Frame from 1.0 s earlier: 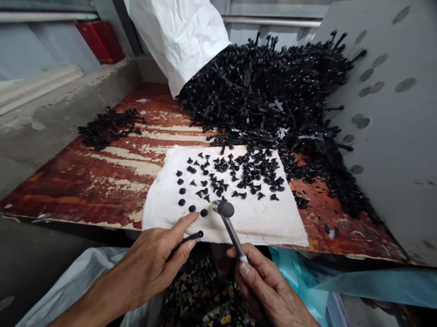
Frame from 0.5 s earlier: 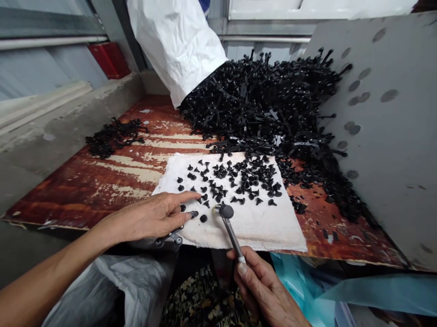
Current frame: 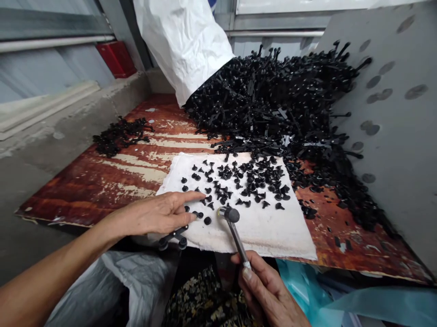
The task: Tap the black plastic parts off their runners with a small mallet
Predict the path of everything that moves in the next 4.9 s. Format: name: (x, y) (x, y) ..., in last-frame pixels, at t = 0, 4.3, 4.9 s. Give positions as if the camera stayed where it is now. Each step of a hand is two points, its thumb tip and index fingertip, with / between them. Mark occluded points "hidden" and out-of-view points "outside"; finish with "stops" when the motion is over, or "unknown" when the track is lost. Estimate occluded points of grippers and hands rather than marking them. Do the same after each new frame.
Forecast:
black branched plastic runner: (178, 234) (178, 183) (178, 180)
left hand: (197, 216)/(203, 199) (197, 177)/(201, 171) (191, 173)/(196, 166)

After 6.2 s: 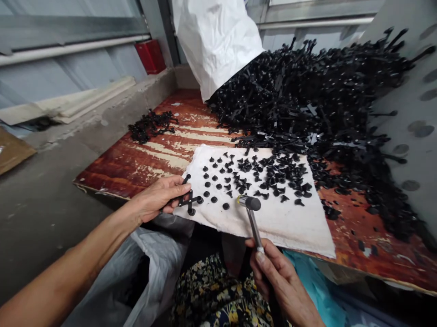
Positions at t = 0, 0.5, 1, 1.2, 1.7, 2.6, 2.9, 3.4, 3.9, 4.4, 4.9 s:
small mallet with black and yellow head: (254, 227) (253, 227) (253, 228) (253, 228) (253, 228) (257, 215) (238, 193) (221, 197) (232, 192) (229, 195) (243, 227)
black branched plastic runner: (187, 197) (192, 210) (194, 210) (194, 210) (195, 210) (192, 209) (191, 208) (192, 208) (192, 210) (213, 231) (213, 243)
left hand: (200, 187)/(187, 191) (206, 196)/(195, 208) (207, 195)/(196, 208) (206, 196)/(195, 208) (208, 196)/(195, 208) (200, 196)/(189, 206) (200, 195)/(190, 206) (201, 196)/(194, 206) (201, 195)/(191, 206) (211, 219)/(204, 231) (192, 218)/(193, 231)
right hand: (255, 249)/(243, 245) (254, 251)/(240, 243) (255, 250)/(239, 244) (255, 249)/(239, 243) (255, 250)/(239, 243) (267, 241)/(258, 226) (262, 219)/(242, 192) (256, 219)/(229, 194) (255, 221)/(235, 193) (231, 223)/(228, 211) (243, 245)/(242, 247)

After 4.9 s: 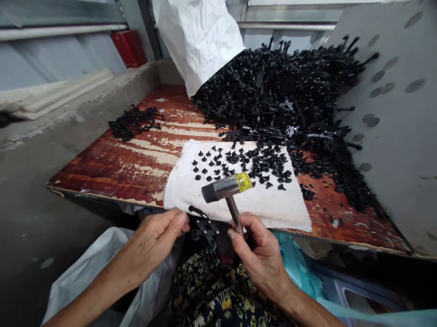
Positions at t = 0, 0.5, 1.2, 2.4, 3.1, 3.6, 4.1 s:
small mallet with black and yellow head: (234, 213) (207, 225) (263, 207) (252, 208) (246, 191) (243, 194) (253, 190)
black branched plastic runner: (206, 231) (209, 235) (211, 210) stops
left hand: (184, 208)/(186, 222) (197, 220)/(199, 218) (216, 202)/(211, 205) (215, 200)/(210, 206) (216, 200)/(211, 209) stops
right hand: (234, 229)/(233, 231) (214, 242)/(212, 245) (256, 225)/(254, 224) (259, 228)/(251, 216) (274, 222)/(256, 195) (276, 223)/(253, 199) (278, 225)/(260, 196)

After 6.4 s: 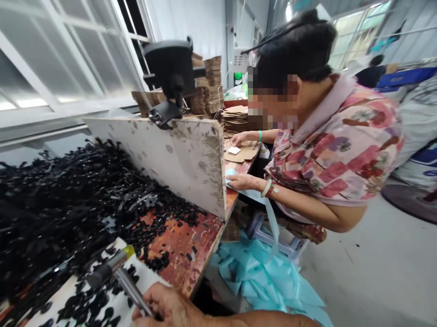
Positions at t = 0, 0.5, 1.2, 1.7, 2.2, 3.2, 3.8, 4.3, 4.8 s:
small mallet with black and yellow head: (130, 289) (122, 305) outside outside outside outside outside outside outside
right hand: outside/(132, 322) outside outside outside unknown

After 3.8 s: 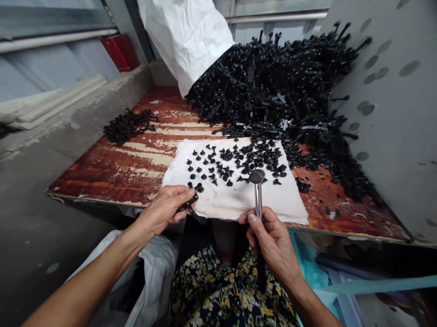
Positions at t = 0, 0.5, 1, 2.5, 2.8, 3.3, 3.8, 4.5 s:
small mallet with black and yellow head: (259, 203) (258, 202) (258, 202) (216, 188) (213, 189) (210, 179) (197, 182) (240, 182)
black branched plastic runner: (189, 203) (189, 204) (190, 204) (187, 204) (187, 203) (193, 208) (173, 200) (174, 181)
left hand: (204, 189)/(196, 203) (204, 190)/(195, 203) (204, 191)/(193, 203) (195, 192)/(191, 202) (195, 192)/(191, 203) (197, 203)/(190, 201) (190, 190)/(182, 195) (187, 178)/(179, 179)
right hand: (249, 212)/(243, 221) (248, 212)/(243, 221) (247, 212)/(243, 221) (245, 210)/(219, 186) (242, 209)/(218, 188) (208, 195)/(210, 200) (201, 197)/(200, 200) (235, 197)/(233, 199)

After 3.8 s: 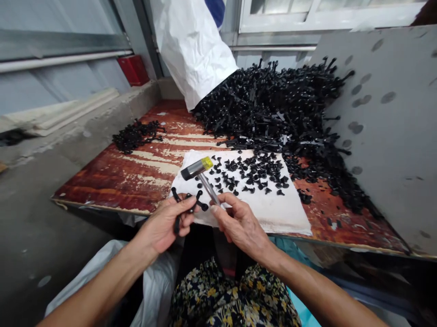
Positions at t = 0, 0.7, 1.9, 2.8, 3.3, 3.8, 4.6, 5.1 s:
small mallet with black and yellow head: (210, 190) (248, 192) (249, 194) (225, 181) (213, 184) (217, 175) (242, 174) (255, 191)
black branched plastic runner: (186, 207) (185, 188) (186, 189) (186, 187) (186, 187) (187, 188) (187, 185) (204, 198)
left hand: (202, 198)/(193, 203) (197, 186)/(190, 187) (194, 186)/(191, 188) (196, 185)/(190, 183) (195, 185)/(190, 182) (193, 185)/(190, 185) (195, 185)/(190, 184) (214, 190)/(205, 196)
right hand: (213, 205)/(212, 208) (244, 206)/(241, 208) (246, 207)/(241, 209) (241, 202)/(225, 179) (238, 206)/(215, 185) (240, 199)/(219, 175) (252, 194)/(242, 172) (263, 206)/(255, 191)

